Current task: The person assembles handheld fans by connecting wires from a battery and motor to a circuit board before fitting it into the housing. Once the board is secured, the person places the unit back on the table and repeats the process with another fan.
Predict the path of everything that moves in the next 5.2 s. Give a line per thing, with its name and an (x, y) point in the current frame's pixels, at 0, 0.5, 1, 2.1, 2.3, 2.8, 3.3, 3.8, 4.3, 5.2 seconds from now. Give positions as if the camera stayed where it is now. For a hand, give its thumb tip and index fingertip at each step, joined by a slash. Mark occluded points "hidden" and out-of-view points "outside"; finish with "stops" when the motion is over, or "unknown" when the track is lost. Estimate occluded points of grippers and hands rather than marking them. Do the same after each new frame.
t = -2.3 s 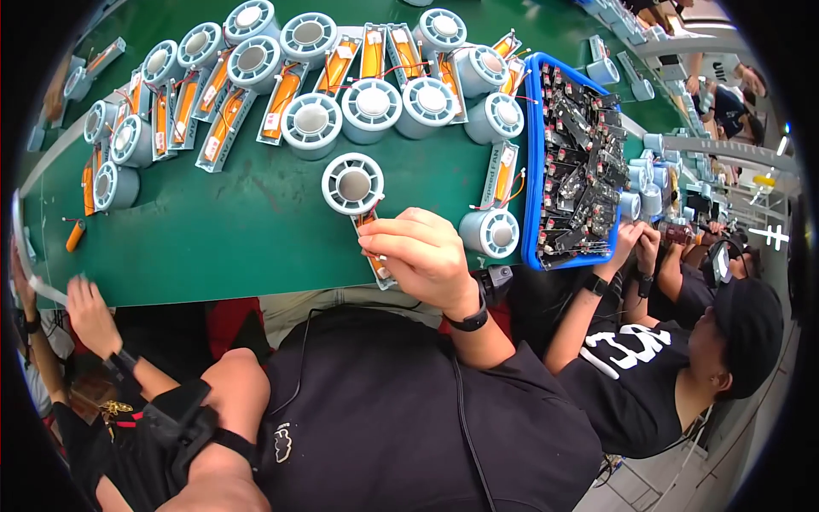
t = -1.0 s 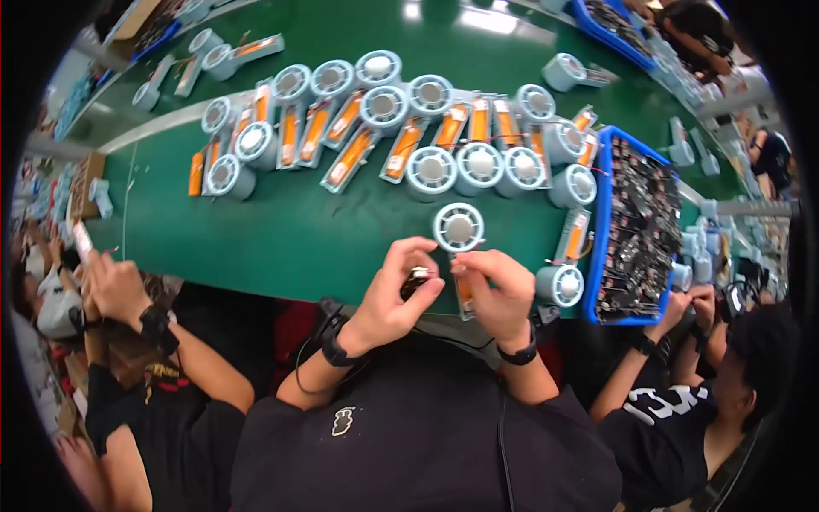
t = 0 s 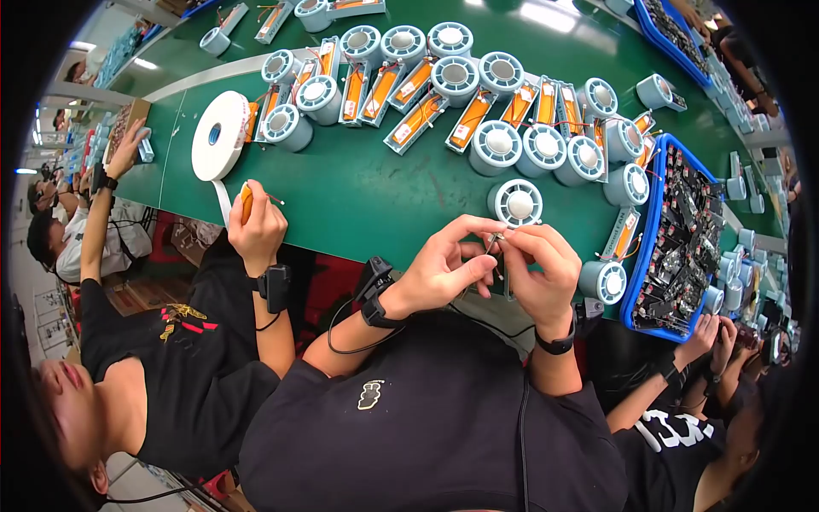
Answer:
small black circuit board: (488, 251) (479, 251) (496, 246) (465, 229) (464, 236) (487, 240) (488, 243) (495, 250) (498, 251) (484, 229)
left hand: (490, 263)/(504, 226) (489, 256)/(505, 226) (505, 257)/(515, 245) (484, 236)/(493, 215) (484, 242)/(493, 219) (483, 252)/(505, 223) (484, 256)/(505, 227) (489, 257)/(511, 233) (491, 258)/(509, 236) (490, 259)/(504, 238)
right hand: (506, 242)/(508, 234) (507, 240)/(512, 233) (519, 243)/(528, 242) (508, 252)/(497, 244) (513, 250)/(512, 239) (515, 238)/(512, 227) (510, 242)/(508, 231) (508, 248)/(510, 241) (508, 252)/(509, 242) (514, 239)/(520, 231)

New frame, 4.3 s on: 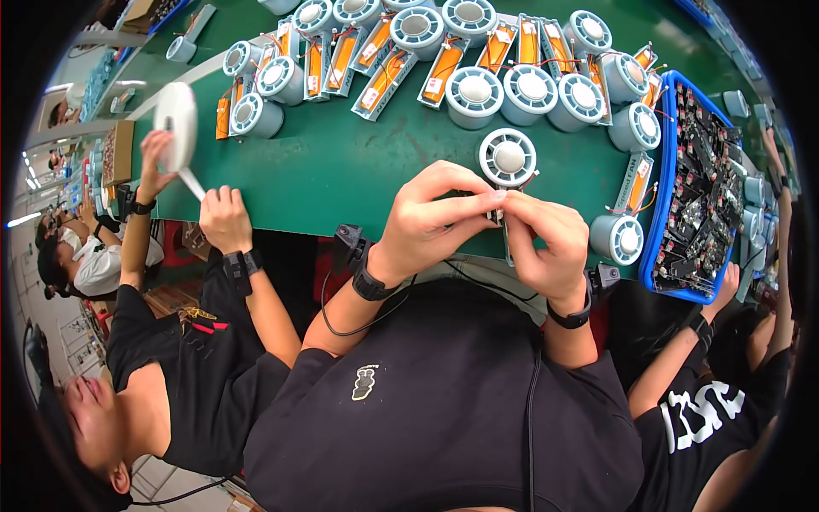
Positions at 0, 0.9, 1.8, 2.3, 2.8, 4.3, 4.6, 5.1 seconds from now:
light blue handheld fan: (508, 169) (507, 168) (508, 164) (508, 169) (510, 167) (503, 239) (500, 238) (473, 181)
small black circuit board: (493, 214) (477, 191) (480, 157) (473, 160) (473, 155) (563, 180) (560, 178) (549, 199)
left hand: (486, 221)/(501, 196) (486, 222)/(497, 198) (479, 216)/(498, 197) (481, 214)/(497, 200) (488, 218)/(502, 197) (524, 197)/(519, 184) (524, 197)/(519, 185) (499, 210)/(501, 193)
right hand: (504, 213)/(502, 202) (510, 198)/(516, 188) (504, 214)/(508, 189) (505, 223)/(516, 179) (518, 220)/(533, 174) (543, 199)/(547, 194) (538, 198)/(537, 189) (531, 212)/(539, 190)

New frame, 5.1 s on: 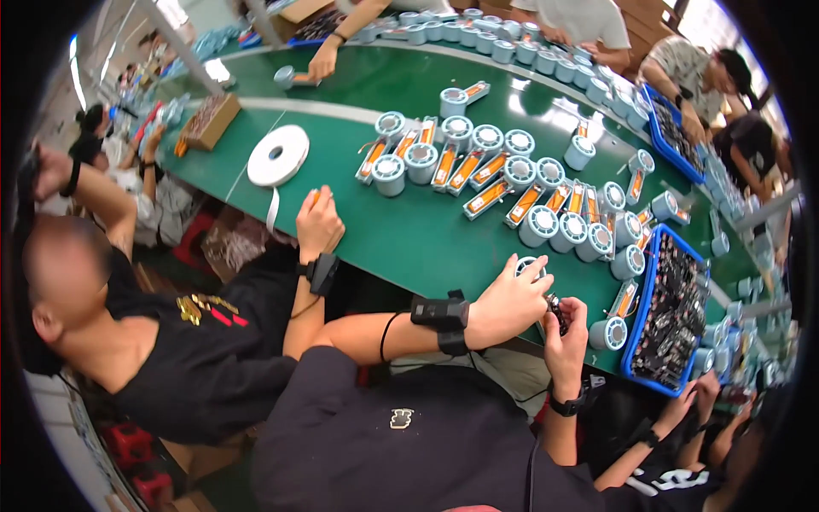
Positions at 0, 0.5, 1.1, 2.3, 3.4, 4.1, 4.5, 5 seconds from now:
light blue handheld fan: (529, 274) (539, 279) (539, 277) (535, 102) (530, 125) stops
small black circuit board: (558, 314) (570, 310) (565, 295) hidden (553, 113) stops
light blue handheld fan: (459, 99) (459, 99) (459, 99) (459, 99) (628, 157) (359, 227) (400, 241) (542, 280)
light blue handheld fan: (581, 147) (581, 147) (581, 147) (581, 147) (647, 159) (379, 224) (386, 200) (386, 200)
left hand: (531, 306)/(534, 295) (524, 306)/(529, 298) (526, 315)/(527, 309) (506, 103)/(502, 105) (650, 184)/(625, 153) (412, 242)/(362, 235) (408, 231)/(369, 191) (521, 321)/(544, 287)
right hand: (549, 313)/(557, 300) (541, 320)/(555, 305) (545, 331)/(548, 311) (548, 326)/(548, 310) (558, 327)/(556, 317) (553, 330)/(551, 321) (552, 330)/(549, 320) (536, 339)/(562, 297)

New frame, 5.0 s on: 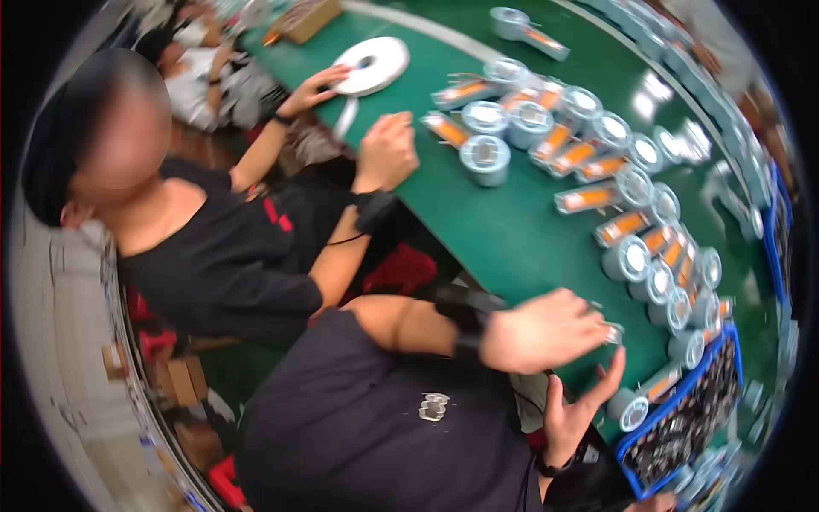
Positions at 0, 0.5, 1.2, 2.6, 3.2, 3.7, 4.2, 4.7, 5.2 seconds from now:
light blue handheld fan: (604, 333) (611, 316) (611, 331) (602, 325) (607, 327) stops
small black circuit board: hidden hidden hidden (547, 333) (555, 318) (570, 327) (574, 332) (578, 326) (575, 333)
left hand: (560, 351)/(601, 329) (582, 341)/(593, 340) (571, 331)/(586, 345) (545, 349)/(561, 330) (554, 339)/(567, 330) (566, 333)/(581, 328) (576, 341)/(590, 329) (586, 341)/(591, 332) (586, 347)/(591, 337)
right hand: (564, 375)/(612, 348) (581, 377)/(602, 364) (695, 387)/(703, 379) (561, 357)/(567, 346) (574, 341)/(582, 338) (574, 336)/(585, 332) (587, 344)/(589, 335) (596, 337)/(597, 332) (594, 342)/(597, 341)

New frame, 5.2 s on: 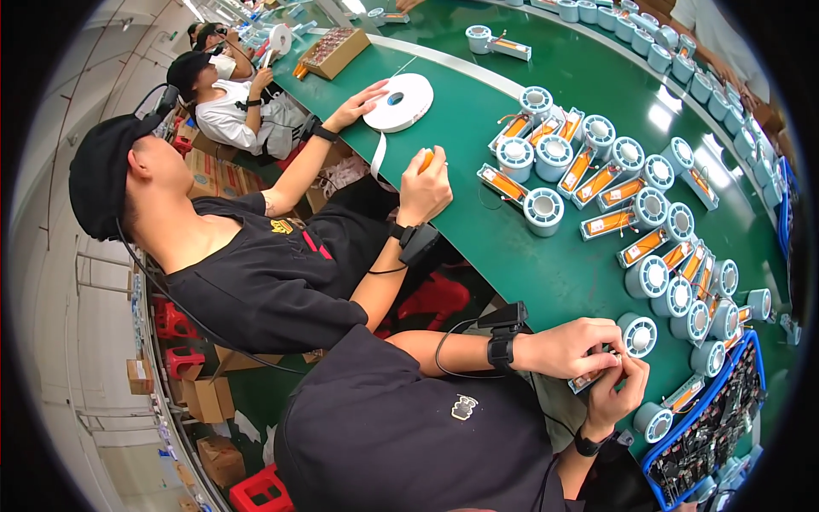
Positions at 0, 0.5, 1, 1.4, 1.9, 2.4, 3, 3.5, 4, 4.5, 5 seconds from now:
small black circuit board: (601, 349) (605, 345) (605, 348) (599, 349) (593, 347) (597, 346) (596, 341) (592, 350) (598, 352) (593, 328) (600, 349)
left hand: (612, 362)/(616, 353) (614, 358)/(618, 346) (612, 365)/(614, 355) (609, 365)/(612, 356) (609, 360)/(612, 351) (599, 348)/(608, 347) (600, 345)/(611, 340) (602, 365)/(606, 362) (605, 370)/(611, 360) (599, 346)/(609, 332) (593, 357)/(613, 343)
right hand: (620, 358)/(622, 356) (618, 355)/(622, 353) (616, 356)/(625, 361) (614, 356)/(622, 357) (607, 358)/(614, 359) (610, 353)/(613, 351) (608, 352)/(612, 352) (606, 362)/(616, 367) (611, 362)/(618, 368) (603, 368)/(602, 355) (614, 352)/(620, 344)

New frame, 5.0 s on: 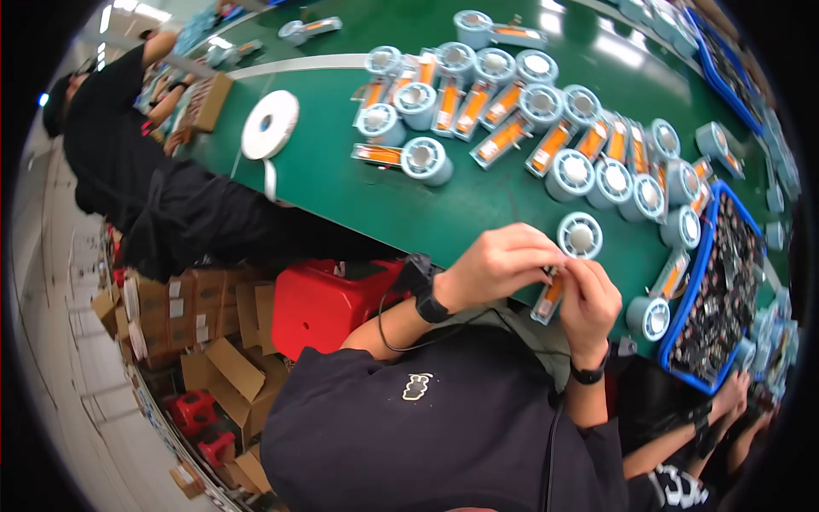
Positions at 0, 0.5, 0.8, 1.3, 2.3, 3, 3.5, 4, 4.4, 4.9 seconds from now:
small black circuit board: (548, 270) (545, 270) (547, 276) (547, 279) (534, 248) (541, 227) (535, 222) (542, 231) (573, 290) (582, 299)
left hand: (545, 281)/(559, 259) (541, 282)/(555, 257) (544, 287)/(557, 264) (546, 286)/(557, 269) (537, 284)/(555, 269) (536, 277)/(552, 262) (536, 275)/(552, 265) (546, 286)/(562, 267) (554, 309)/(571, 282) (556, 292)/(566, 283)
right hand: (567, 266)/(569, 256) (559, 272)/(560, 264) (559, 275)/(560, 269) (556, 282)/(559, 271) (576, 272)/(573, 268) (556, 276)/(558, 264) (554, 278)/(554, 255) (566, 295)/(576, 260) (558, 299)/(559, 291) (579, 304)/(591, 295)

